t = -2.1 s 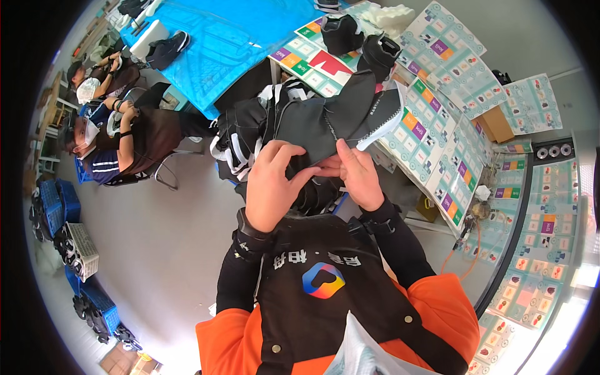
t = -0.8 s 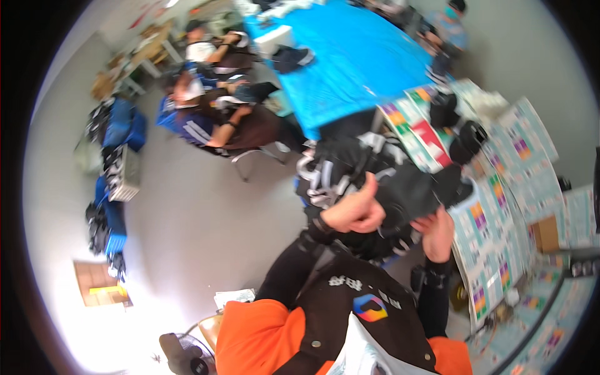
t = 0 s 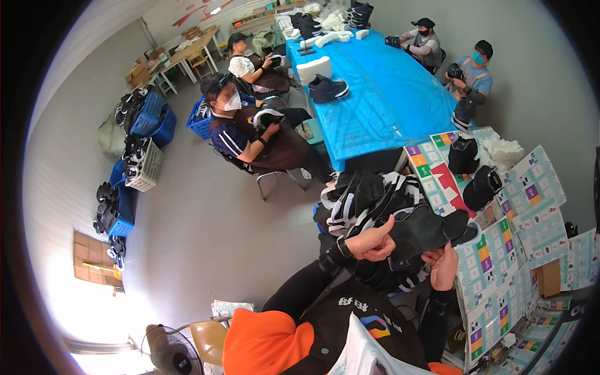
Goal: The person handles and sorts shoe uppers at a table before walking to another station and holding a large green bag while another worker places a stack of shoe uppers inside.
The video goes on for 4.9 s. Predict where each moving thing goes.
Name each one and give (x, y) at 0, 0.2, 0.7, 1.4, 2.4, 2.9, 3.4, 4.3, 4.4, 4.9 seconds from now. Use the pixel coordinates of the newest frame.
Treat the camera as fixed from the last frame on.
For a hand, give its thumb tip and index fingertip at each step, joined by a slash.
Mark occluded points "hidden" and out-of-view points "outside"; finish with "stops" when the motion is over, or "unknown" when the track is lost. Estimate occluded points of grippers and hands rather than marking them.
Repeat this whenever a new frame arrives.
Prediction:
black shoe upper with white edge: (427, 231) (428, 232) (426, 233) (401, 221) (401, 229) stops
black shoe upper with white edge: (358, 195) (358, 195) (358, 195) (358, 195) (361, 205) (368, 201) (375, 203) stops
left hand: (390, 217)/(374, 251) (390, 217)/(375, 251) (387, 221)/(375, 252) (358, 241)/(361, 245) (336, 211)/(334, 219) (338, 208)/(327, 193) (397, 285)/(398, 274) (373, 301)/(392, 284) (364, 300)/(382, 289) (318, 307)/(330, 303)
right hand: (450, 241)/(437, 240) (452, 242)/(438, 241) (452, 244)/(439, 244) (420, 253)/(416, 248) (403, 233)/(417, 187) (438, 261)/(424, 227) (461, 265)/(460, 258) (472, 328)/(469, 314) (496, 339)/(487, 322) outside

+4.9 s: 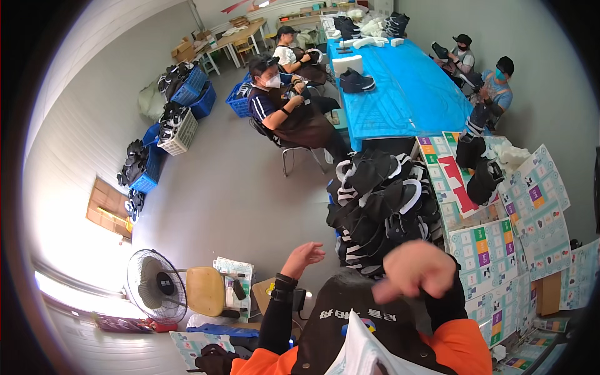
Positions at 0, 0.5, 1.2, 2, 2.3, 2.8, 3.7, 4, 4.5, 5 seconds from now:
left hand: (310, 243)/(322, 245) (305, 316)/(301, 316) (339, 306)/(337, 306) (336, 289)/(334, 290) (336, 299)/(335, 298) (342, 291)/(339, 293) (338, 296)/(336, 297) (339, 295)/(338, 294) (340, 261)/(342, 265) (403, 209)/(396, 227)
right hand: (414, 295)/(390, 294) (426, 294)/(426, 300) (435, 277)/(433, 279) (433, 278)/(431, 280) (433, 279)/(431, 281) (434, 283)/(431, 285) (431, 282)/(429, 284) (433, 273)/(430, 274) (439, 223)/(439, 225) (440, 233)/(446, 234)

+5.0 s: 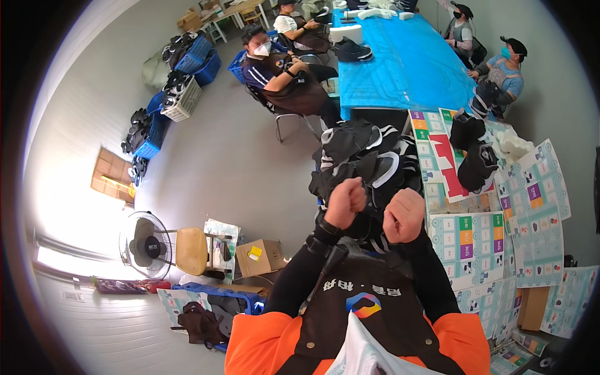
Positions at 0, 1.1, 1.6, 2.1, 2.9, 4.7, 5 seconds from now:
left hand: (358, 179)/(348, 197) (329, 173)/(330, 190) (277, 192)/(282, 203) (291, 213)/(293, 224) (312, 203)/(312, 213) (318, 211)/(318, 221) (319, 204)/(325, 207)
right hand: (387, 211)/(395, 213) (350, 173)/(347, 157) (358, 106)/(360, 94) (389, 195)/(385, 192) (406, 212)/(401, 214) (494, 157)/(506, 150) (487, 148)/(494, 156)

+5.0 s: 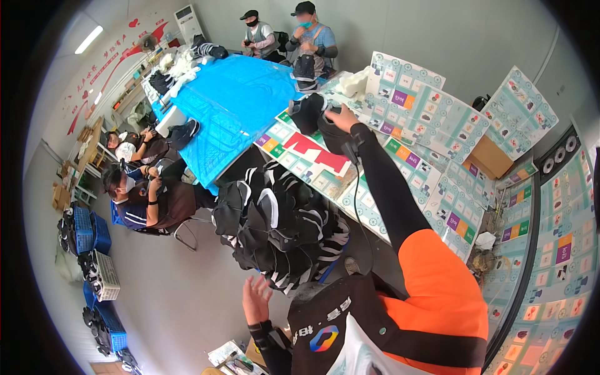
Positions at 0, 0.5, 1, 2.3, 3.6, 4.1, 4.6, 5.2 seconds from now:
left hand: (244, 287)/(251, 284) (268, 248)/(265, 235) (249, 286)/(256, 277) (270, 291)/(275, 285) (268, 292)/(273, 286) (279, 308)/(282, 302) (278, 361)/(280, 355) outside
right hand: (314, 119)/(328, 116) (302, 155)/(307, 133) (350, 97)/(309, 93) (313, 194)/(311, 199) (310, 200)/(308, 205) (304, 226)/(304, 230) (184, 275)/(181, 268) (193, 283)/(193, 287)

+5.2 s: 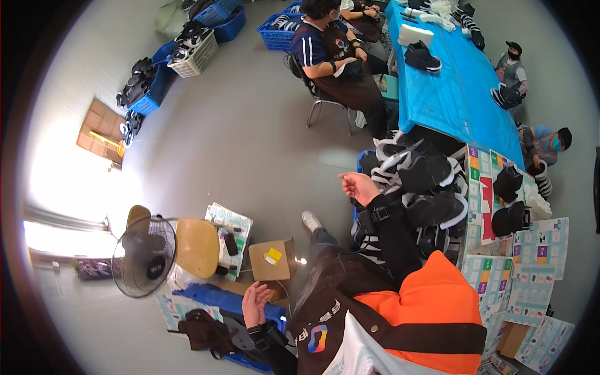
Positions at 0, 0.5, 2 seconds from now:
left hand: (252, 287)/(258, 282) (202, 169)/(210, 168) (82, 167)/(85, 167)
right hand: (346, 177)/(340, 177) (254, 97)/(250, 100) (71, 150)/(71, 151)

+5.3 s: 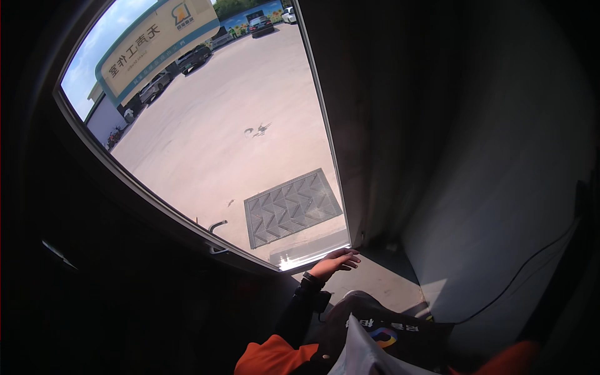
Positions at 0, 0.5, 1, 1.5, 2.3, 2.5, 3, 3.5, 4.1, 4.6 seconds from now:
left hand: (349, 255)/(357, 255) (278, 308)/(286, 304) outside outside outside outside outside unknown

